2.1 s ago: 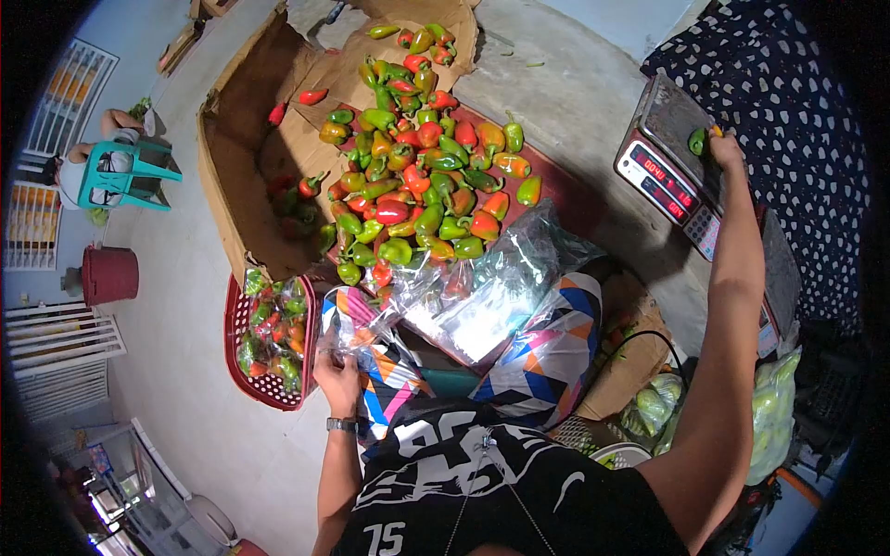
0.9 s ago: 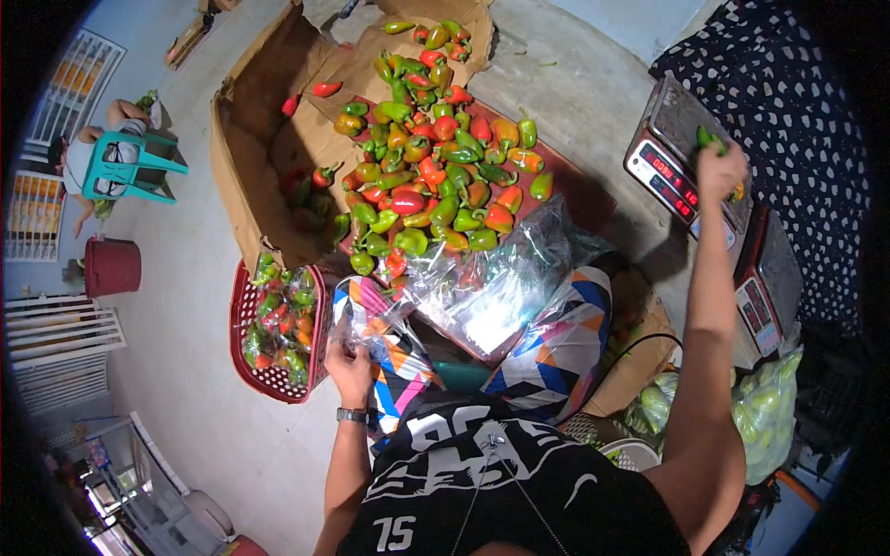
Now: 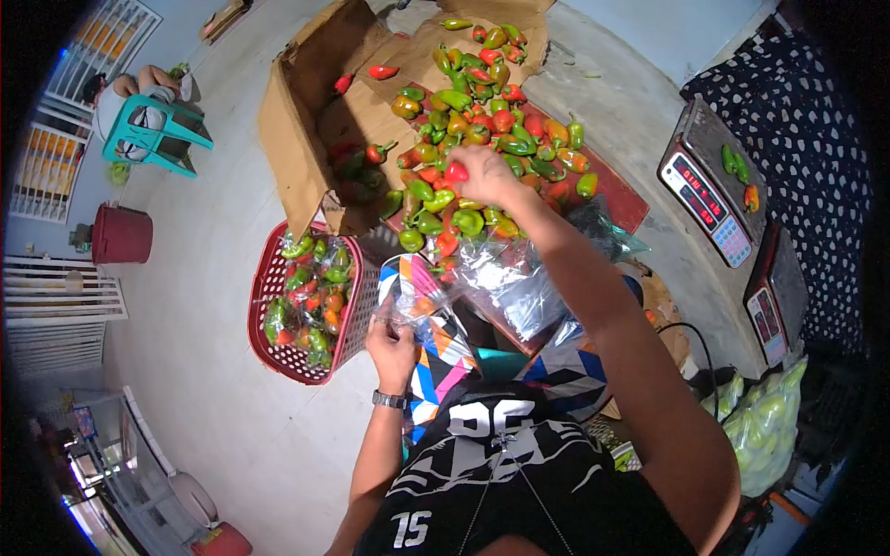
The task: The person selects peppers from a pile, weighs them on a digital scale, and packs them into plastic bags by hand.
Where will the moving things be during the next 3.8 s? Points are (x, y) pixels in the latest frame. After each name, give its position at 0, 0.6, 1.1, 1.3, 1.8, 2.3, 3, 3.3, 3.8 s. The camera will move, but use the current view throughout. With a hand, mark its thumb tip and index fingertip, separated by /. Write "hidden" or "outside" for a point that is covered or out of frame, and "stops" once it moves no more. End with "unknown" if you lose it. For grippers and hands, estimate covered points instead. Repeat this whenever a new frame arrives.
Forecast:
red pepper: (455, 174) (545, 156) (629, 147) (662, 145) (716, 168) (750, 185) (744, 193) stops
long orange-brown pepper: hidden hidden (447, 175) (639, 123) (714, 156) stops
right hand: (457, 181)/(450, 160) (439, 230)/(440, 222) (465, 194)/(469, 181) (635, 141)/(647, 130) (721, 166)/(729, 154) (747, 184)/(757, 186) (761, 186)/(782, 186) (770, 190)/(792, 193) (764, 197)/(785, 196)

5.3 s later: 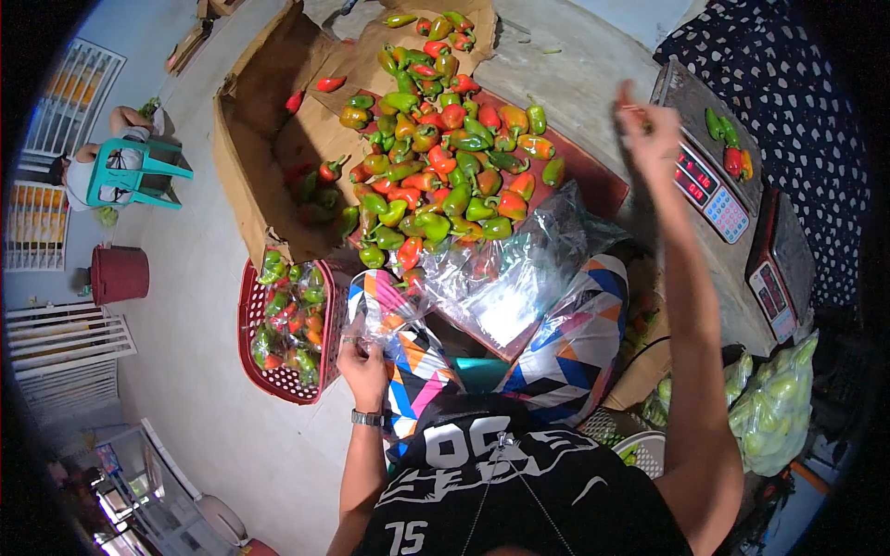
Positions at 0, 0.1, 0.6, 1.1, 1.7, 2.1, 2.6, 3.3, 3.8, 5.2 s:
long orange-brown pepper: (626, 106) (530, 145) (441, 189) (441, 189) (441, 189) (441, 189) (441, 189) (441, 189) (441, 189) hidden
light green pepper: (435, 225) (435, 225) (427, 222) (690, 115) (712, 138) (715, 139) (715, 139) (684, 127) (503, 165) (507, 169)
right hand: (626, 114)/(635, 108) (531, 158)/(531, 141) (429, 241)/(434, 212) (693, 120)/(695, 112) (709, 149)/(725, 138) (598, 233)/(605, 230) (607, 231)/(613, 231) (686, 140)/(690, 135) (494, 203)/(498, 180) (434, 234)/(440, 235)

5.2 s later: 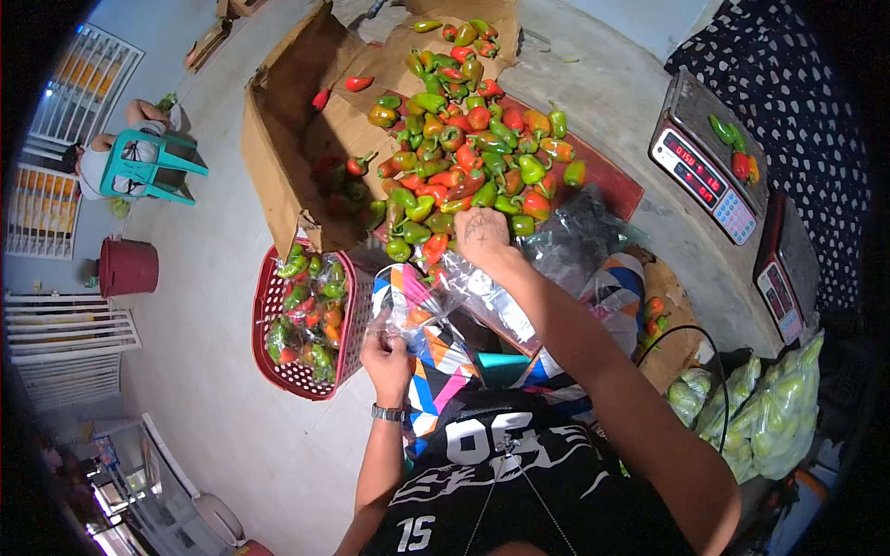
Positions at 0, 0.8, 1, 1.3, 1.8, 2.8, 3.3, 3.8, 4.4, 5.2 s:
clear plastic bag: (406, 309) (406, 305) (405, 305) (405, 305) (407, 307) (367, 263) (481, 193) (467, 197) (537, 189) (556, 174)
orange pepper: (752, 170) (752, 170) (752, 170) (752, 170) (752, 170) (752, 165) (611, 161) (502, 202) (563, 187) hidden
red pepper: (740, 165) (740, 165) (740, 165) (740, 165) (740, 165) (743, 164) (651, 187) (544, 216) (558, 208) (549, 184)
left hand: (397, 339)/(388, 311) (398, 337)/(389, 310) (396, 336)/(389, 311) (395, 336)/(387, 310) (399, 337)/(389, 310) (345, 309)/(322, 227) (485, 199)/(498, 129) (489, 219)/(497, 167) (505, 209)/(518, 162) (507, 220)/(547, 145)
right hand: (461, 228)/(466, 230) (722, 152)/(726, 155) (723, 152)/(732, 153) (614, 249)/(626, 249) (624, 252)/(639, 241) (734, 162)/(763, 170) (687, 197)/(621, 139) (555, 201)/(520, 181) (553, 229)/(590, 147) (660, 127)/(662, 102)

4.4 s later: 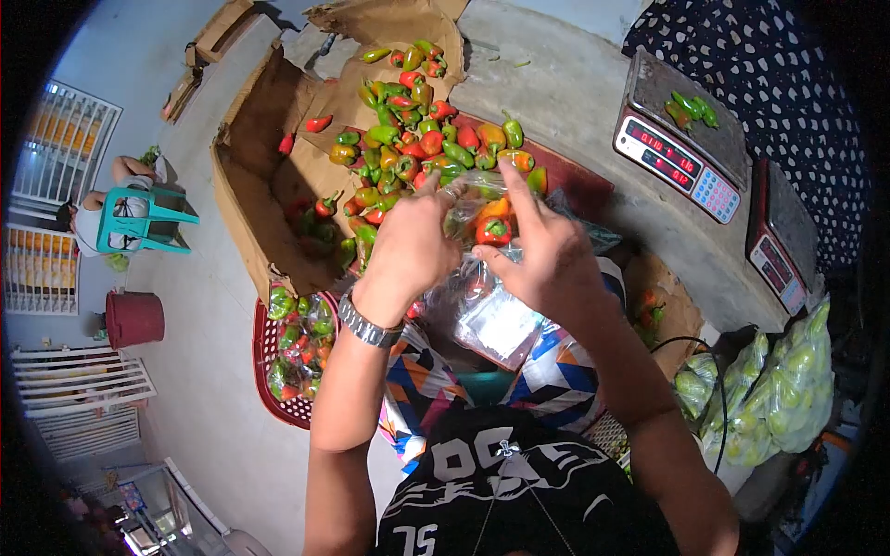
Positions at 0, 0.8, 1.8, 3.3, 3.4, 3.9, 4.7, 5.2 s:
clear plastic bag: (470, 215) (462, 207) (397, 198) (414, 228) (419, 227) (412, 228) (429, 254) (432, 272)
green pepper: (687, 106) hidden (684, 104) (445, 243) (448, 234) hidden hidden hidden
green pepper: (705, 113) (705, 113) hidden (445, 222) (430, 198) hidden hidden hidden
orange pepper: (495, 210) hidden hidden hidden hidden hidden (448, 281) (468, 322)
red pepper: (492, 232) (457, 219) hidden hidden hidden hidden hidden hidden
olive green pepper: (679, 115) hidden hidden (422, 207) (405, 208) hidden hidden hidden
left hand: (445, 239)/(453, 189) (417, 263)/(449, 179) (355, 239)/(374, 150) (407, 241)/(404, 171) (400, 239)/(396, 163) (392, 232)/(373, 171) (416, 216)/(408, 208) (442, 314)/(443, 251)
right hand: (488, 255)/(514, 163) (584, 127)/(585, 96) (675, 114)/(692, 95) (438, 168)/(412, 177) (419, 180)/(421, 171) (451, 248)/(435, 191) (425, 212)/(429, 139) (391, 241)/(373, 241)

